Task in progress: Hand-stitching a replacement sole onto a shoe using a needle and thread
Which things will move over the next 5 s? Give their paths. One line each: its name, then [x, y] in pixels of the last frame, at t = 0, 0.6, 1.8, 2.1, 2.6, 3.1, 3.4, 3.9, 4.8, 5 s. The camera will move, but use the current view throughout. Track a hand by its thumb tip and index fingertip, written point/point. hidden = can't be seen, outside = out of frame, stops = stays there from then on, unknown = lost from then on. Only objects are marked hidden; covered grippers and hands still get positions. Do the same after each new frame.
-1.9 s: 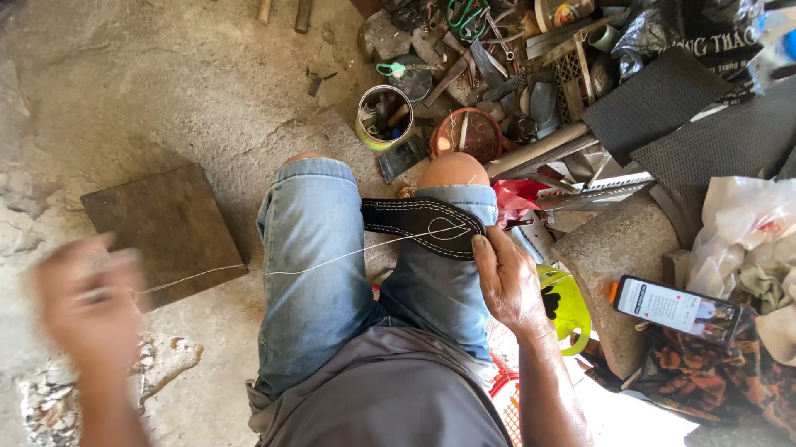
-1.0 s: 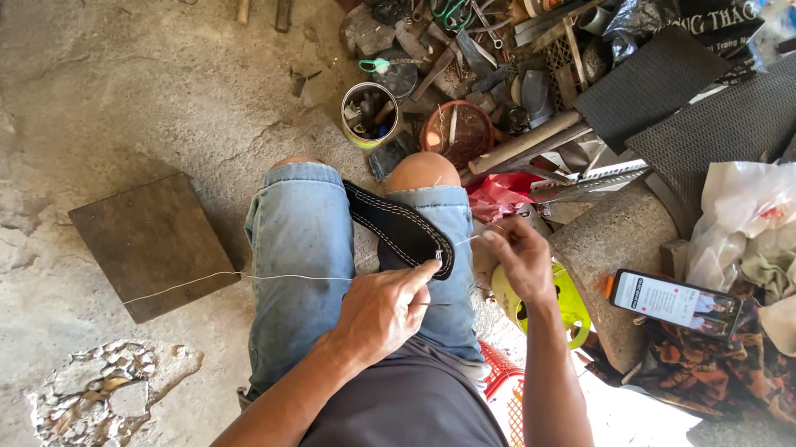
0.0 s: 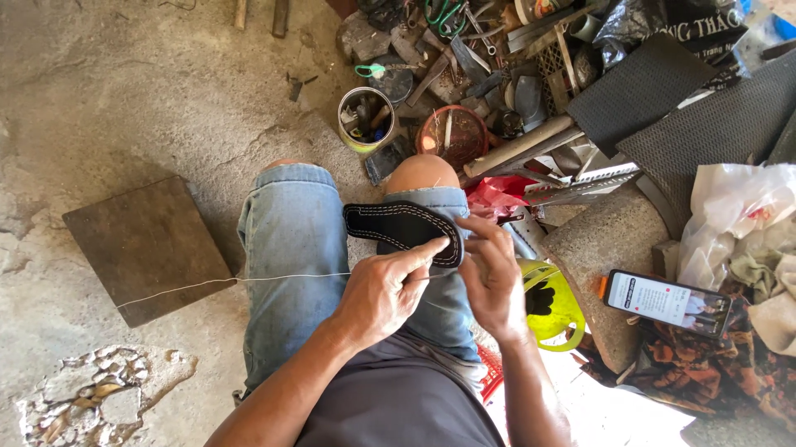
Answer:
black stitched shoe piece: [405, 227] [406, 225] [425, 256] [428, 256] [429, 256] [393, 240] [387, 235] [385, 229] [363, 261] [359, 265]
stitching awl needle: [429, 277] [432, 271] [426, 253] [432, 249] [433, 249] [407, 235] [395, 234] [388, 233] [375, 231] [380, 231]
white thread: [292, 276] [293, 273] [289, 279] [289, 279] [289, 279] [289, 279] [289, 279] [289, 279] [229, 286] [220, 293]
left hand: [423, 264]/[446, 244] [429, 262]/[453, 239] [402, 285]/[425, 255] [410, 280]/[432, 252] [411, 280]/[434, 251] [379, 267]/[407, 237] [363, 264]/[396, 238] [376, 250]/[408, 229] [349, 247]/[373, 231] [372, 246]/[373, 239]
right hand: [455, 254]/[455, 247] [446, 268]/[461, 224] [453, 254]/[460, 260] [454, 255]/[457, 260] [454, 253]/[459, 259] [423, 240]/[430, 239] [408, 246]/[423, 252] [412, 245]/[420, 246] [402, 256]/[402, 252] [430, 270]/[417, 267]

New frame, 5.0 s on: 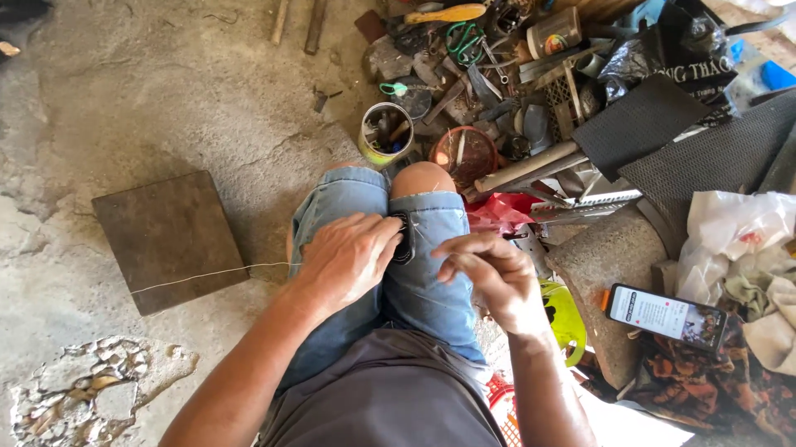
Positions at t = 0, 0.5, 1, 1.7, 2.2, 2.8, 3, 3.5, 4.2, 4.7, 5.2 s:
black stitched shoe piece: [402, 238] [402, 236] [385, 246] [385, 246] [410, 244] [424, 237] [427, 240] [410, 239] [435, 237] [432, 240] [425, 238]
stitching awl needle: [405, 226] [409, 228] hidden hidden [401, 245] [430, 249] [420, 250] [397, 251] [247, 302] [123, 345] hidden
white thread: [264, 264] [263, 261] [328, 239] [367, 240] [275, 267] [288, 266] [289, 263] [271, 266] [298, 267] [302, 266] [312, 277]
left hand: [398, 238]/[399, 233] [401, 235]/[395, 240] [346, 244]/[299, 262] [371, 259]/[345, 258] [394, 257]/[383, 258] [415, 245]/[422, 245] [420, 251]/[418, 252] [388, 248]/[369, 266] [423, 249]/[418, 247] [146, 305]/[151, 312] [30, 334]/[26, 328]
right hand: [455, 258]/[443, 256] [423, 249]/[419, 223] [422, 245]/[417, 226] [399, 287]/[404, 231] [422, 264]/[425, 219] [430, 255]/[432, 217] [427, 256]/[426, 220] [426, 240]/[431, 232] [446, 241]/[457, 254] [471, 240]/[485, 264] [460, 240]/[469, 261]

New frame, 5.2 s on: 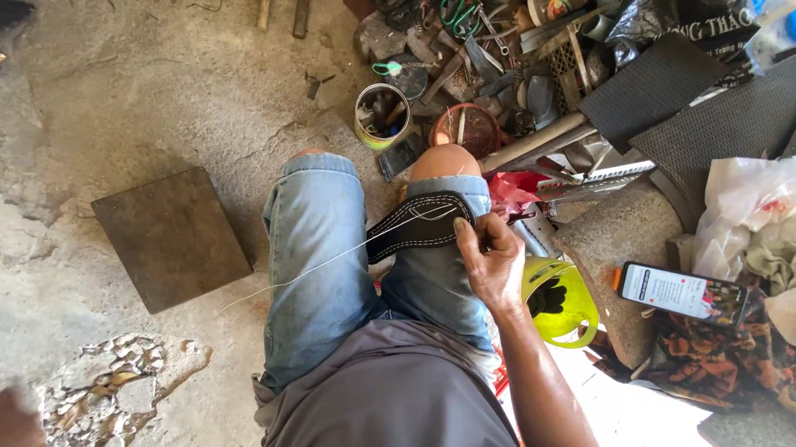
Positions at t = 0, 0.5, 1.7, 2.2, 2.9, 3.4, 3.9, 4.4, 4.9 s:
stitching awl needle: hidden hidden [451, 273] [441, 252] hidden hidden hidden [443, 221] [450, 221]
left hand: [42, 339]/[37, 334] [417, 248]/[411, 223] [437, 257]/[456, 225] [427, 247]/[448, 220] [434, 231]/[453, 216] [438, 233]/[457, 220] [440, 239]/[457, 225] [413, 260]/[429, 233] [427, 253]/[453, 225]
right hand: [459, 223]/[471, 244] [462, 227]/[476, 248] [499, 221]/[508, 220] [481, 223]/[474, 227] [449, 242]/[466, 206] [456, 238]/[477, 227] [465, 242]/[467, 226] [469, 233]/[469, 240] [467, 232]/[467, 242]

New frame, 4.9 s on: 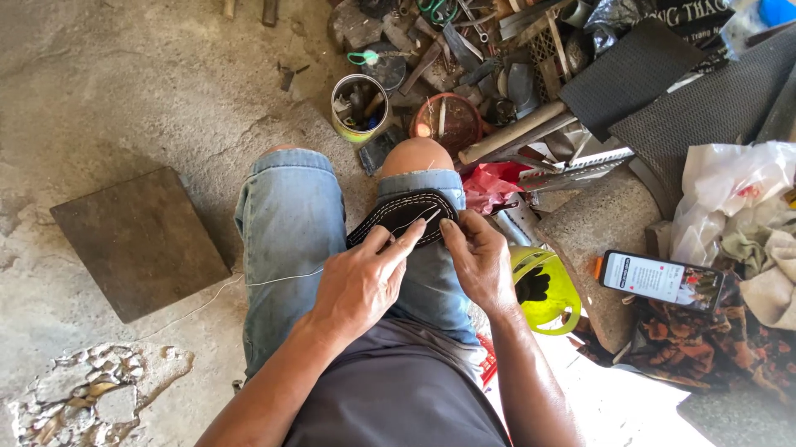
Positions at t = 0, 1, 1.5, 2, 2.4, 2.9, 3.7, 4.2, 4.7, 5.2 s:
black stitched shoe piece: [405, 220] [385, 204] [388, 206] [364, 221] [370, 219] [369, 215] [355, 218] [365, 233] [360, 226] [397, 213]
stitching awl needle: [425, 220] hidden hidden [355, 212] [366, 207] hidden hidden [295, 251] [320, 236] [396, 234]
white thread: [291, 277] [291, 277] [291, 277] [335, 272] [225, 284] [224, 284] [304, 223] [336, 224] [350, 220] [266, 284]
left hand: [402, 254]/[428, 224] [366, 228]/[400, 204] [374, 223]/[402, 206] [334, 223]/[355, 211] [352, 217]/[362, 214] [358, 209]/[368, 207] [320, 237]/[270, 259] [326, 242]/[299, 265] [331, 239]/[322, 256] [397, 234]/[392, 219]
right hand: [445, 228]/[445, 238] [408, 210]/[413, 210] [405, 221]/[414, 213] [457, 215]/[462, 197] [405, 239]/[402, 234] [395, 215]/[391, 196] [375, 219]/[366, 189] [406, 243]/[391, 247] [371, 253]/[386, 210] [419, 224]/[421, 225]

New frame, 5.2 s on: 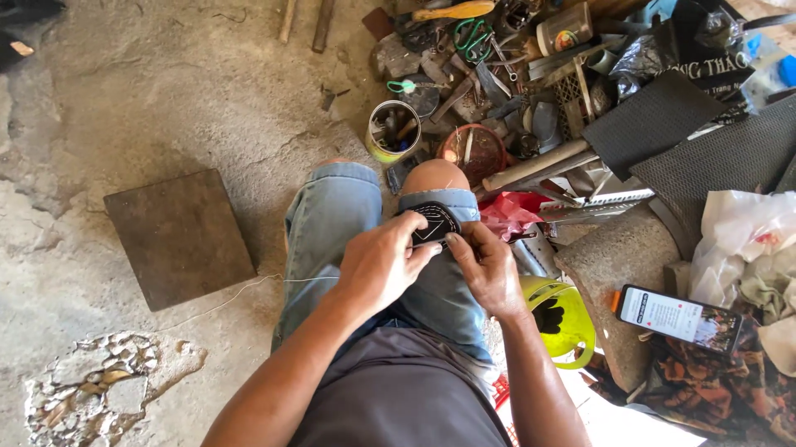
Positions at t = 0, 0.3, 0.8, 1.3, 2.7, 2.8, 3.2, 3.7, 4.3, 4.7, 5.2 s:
stitching awl needle: [429, 245] [441, 280] [439, 246] hidden [453, 275] [455, 276] [453, 278] [456, 276] [452, 268] [447, 230] [451, 231]
white thread: [305, 279] [319, 278] [317, 280] [311, 273] [312, 249] [317, 246] [317, 245] [332, 229] [321, 236] stops
left hand: [430, 244]/[426, 230] [444, 272]/[435, 276] [432, 224]/[424, 223] [426, 279]/[407, 289] [444, 255]/[446, 250] [444, 255]/[452, 246] [442, 254]/[456, 236] [446, 252]/[458, 233] [441, 251]/[458, 223] [421, 264]/[439, 242] [426, 263]/[453, 240]
right hand: [450, 238]/[450, 240] [450, 227]/[452, 239] [452, 230]/[458, 244] [461, 227]/[466, 245] [464, 238]/[468, 250] [473, 241]/[468, 245] [513, 223]/[510, 232] [509, 242]/[501, 231] [465, 240]/[469, 243] stops

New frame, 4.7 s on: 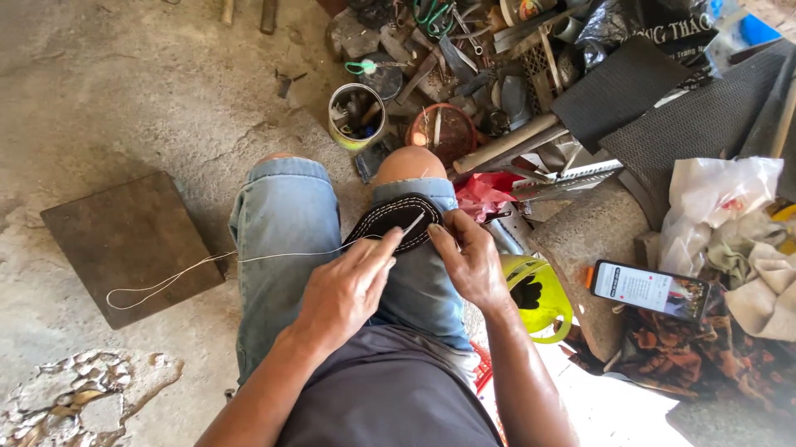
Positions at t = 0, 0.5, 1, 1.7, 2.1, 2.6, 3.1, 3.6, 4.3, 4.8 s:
black stitched shoe piece: [394, 223] [397, 224] [397, 221] [393, 218] [377, 233] [371, 239] [377, 238] [376, 226] [369, 228] [374, 234]
stitching awl needle: [410, 226] [416, 226] [415, 226] [406, 227] [401, 228] [371, 234] [385, 234] hidden hidden [316, 258]
white thread: [274, 256] [274, 256] [274, 256] [274, 256] [229, 261] [228, 267] [225, 272] [224, 274] [215, 268] [325, 250]
left hand: [386, 264]/[403, 240] [392, 262]/[418, 236] [388, 260]/[417, 230] [389, 235]/[418, 215] [362, 243]/[390, 225] [345, 252]/[368, 235] [363, 246]/[378, 241] [370, 227]/[370, 235] [368, 233]/[321, 253] [348, 260]/[311, 268]
right hand: [432, 230]/[434, 236] [434, 231]/[438, 238] [424, 233]/[436, 237] [415, 233]/[423, 235] [487, 215]/[494, 209] [410, 236]/[409, 231] [440, 264]/[432, 265] [405, 241]/[394, 219] [397, 234]/[373, 222] [411, 240]/[383, 219]

